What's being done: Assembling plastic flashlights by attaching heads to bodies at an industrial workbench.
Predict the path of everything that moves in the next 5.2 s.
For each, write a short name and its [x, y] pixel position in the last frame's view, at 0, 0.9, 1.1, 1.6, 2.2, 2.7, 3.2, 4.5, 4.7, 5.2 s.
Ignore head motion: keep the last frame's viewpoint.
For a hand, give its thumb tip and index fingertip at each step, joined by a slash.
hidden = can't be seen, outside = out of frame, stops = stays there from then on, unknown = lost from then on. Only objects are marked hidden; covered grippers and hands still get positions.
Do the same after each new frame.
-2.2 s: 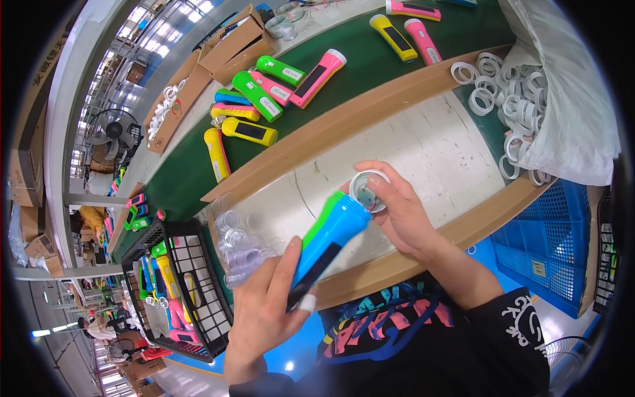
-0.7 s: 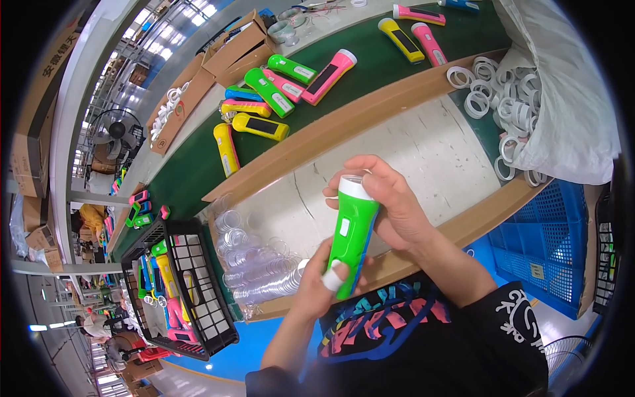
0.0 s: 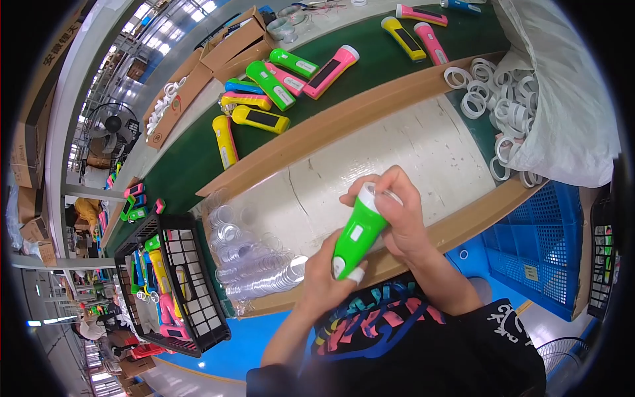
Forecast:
blue and green flashlight: [359, 232] [387, 229] [380, 210] [371, 158] [426, 52] stops
white flashlight head ring: [374, 197] [399, 166] [396, 167] [388, 115] hidden hidden hidden hidden hidden hidden
bunch of colorful flashlight bodies: [264, 99] [264, 99] [264, 99] [264, 99] [286, 101] [275, 83] [310, 109] [313, 154] stops
blue and green flashlight: [244, 86] [244, 86] [244, 86] [244, 86] [244, 86] [232, 65] [242, 76] stops
white flashlight head ring: hidden hidden hidden hidden hidden hidden hidden [305, 205] [314, 200] [307, 219]
left hand: [364, 262]/[348, 228] [365, 261]/[408, 250] [392, 245]/[381, 224] [369, 165]/[369, 156] [249, 136]/[241, 141] [262, 78]/[265, 77] [307, 110]/[297, 92] [230, 221]/[232, 205] [274, 209]/[275, 201] [228, 294]/[221, 289]
right hand: [378, 197]/[380, 191] [420, 159]/[387, 150] [384, 171]/[385, 155] [431, 117]/[426, 118] [300, 72]/[318, 52] [276, 70]/[284, 59] [317, 103]/[323, 88] [313, 217]/[293, 185] [322, 215]/[304, 173] [315, 236]/[294, 206]

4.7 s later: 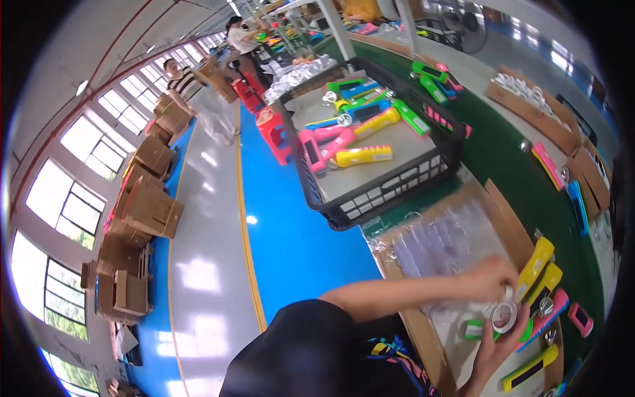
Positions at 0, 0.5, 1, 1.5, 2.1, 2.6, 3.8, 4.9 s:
blue and green flashlight: [577, 206] [577, 206] [577, 206] [572, 198] [545, 172] [522, 298] [517, 306] [503, 347]
white flashlight head ring: [504, 317] [496, 319] [518, 340] [517, 347] [507, 330] [495, 319] [488, 338] [507, 352]
left hand: [504, 288]/[510, 288] [434, 260]/[437, 251] [539, 190]/[547, 183] [560, 204]/[563, 185] [525, 186]/[518, 176] [499, 329]/[520, 301] [477, 321]/[497, 286] [457, 320]/[487, 335]
right hand: [492, 325]/[525, 306] [480, 327]/[506, 306] [499, 344]/[527, 333] [500, 347]/[530, 339] [490, 334]/[521, 319] [476, 324]/[514, 302] [471, 346]/[496, 320] [528, 341]/[521, 320]

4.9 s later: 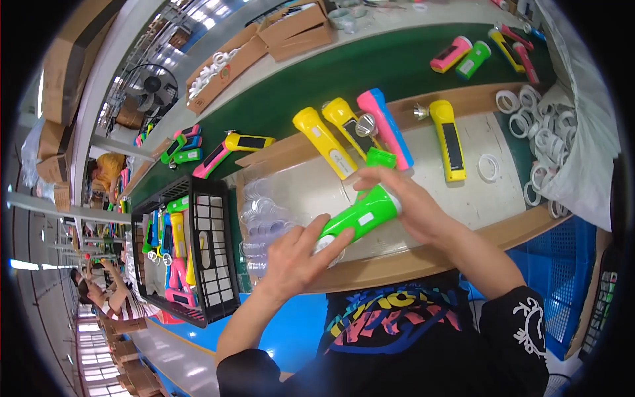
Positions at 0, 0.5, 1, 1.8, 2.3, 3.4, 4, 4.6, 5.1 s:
blue and green flashlight: [355, 220] [352, 212] [371, 220] [374, 221] [376, 220] [320, 168] [287, 111] [381, 71] [381, 71]
white flashlight head ring: [391, 197] [371, 170] [381, 179] [390, 184] [393, 186] [333, 133] [291, 71] [383, 54] [383, 54]
white flashlight head ring: [488, 168] [488, 168] [488, 168] [488, 168] [488, 168] [488, 168] [488, 168] [493, 166] [373, 192]
left hand: [327, 253]/[349, 227] [336, 241]/[343, 215] [383, 265]/[370, 231] [379, 263]/[364, 219] [374, 259]/[355, 216] [319, 208]/[294, 172] [310, 141]/[277, 113] [273, 106]/[259, 91] [272, 163]/[268, 156]
right hand: [383, 168]/[360, 171] [391, 142]/[361, 149] [377, 170]/[372, 162] [392, 186]/[388, 166] [419, 178]/[412, 156] [593, 199]/[607, 156] unknown

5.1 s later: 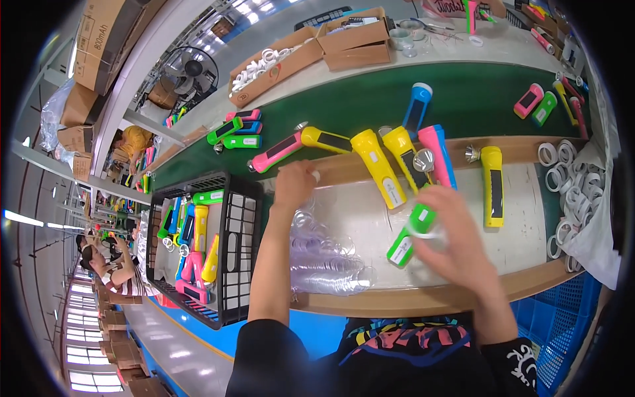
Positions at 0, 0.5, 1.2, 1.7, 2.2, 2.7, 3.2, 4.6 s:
white flashlight head ring: [427, 230] [374, 211] [379, 200] [377, 195] [367, 211] [366, 226] [359, 227] [425, 254]
yellow and pink flashlight: [326, 140] [326, 140] [314, 121] [326, 227] [313, 234] [313, 261] [303, 269] [406, 279]
left hand: [315, 174]/[311, 165] [340, 184]/[343, 179] [333, 130]/[321, 115] [308, 262]/[309, 206] [289, 237]/[309, 207] [292, 279]/[298, 226] [285, 270]/[300, 238] [353, 310]/[386, 279]
right hand: [423, 238]/[426, 200] [370, 232]/[375, 190] [379, 221]/[383, 177] [371, 220]/[391, 163] [369, 236]/[372, 187] [364, 246]/[361, 206] [364, 247]/[357, 213] [409, 293]/[396, 241]

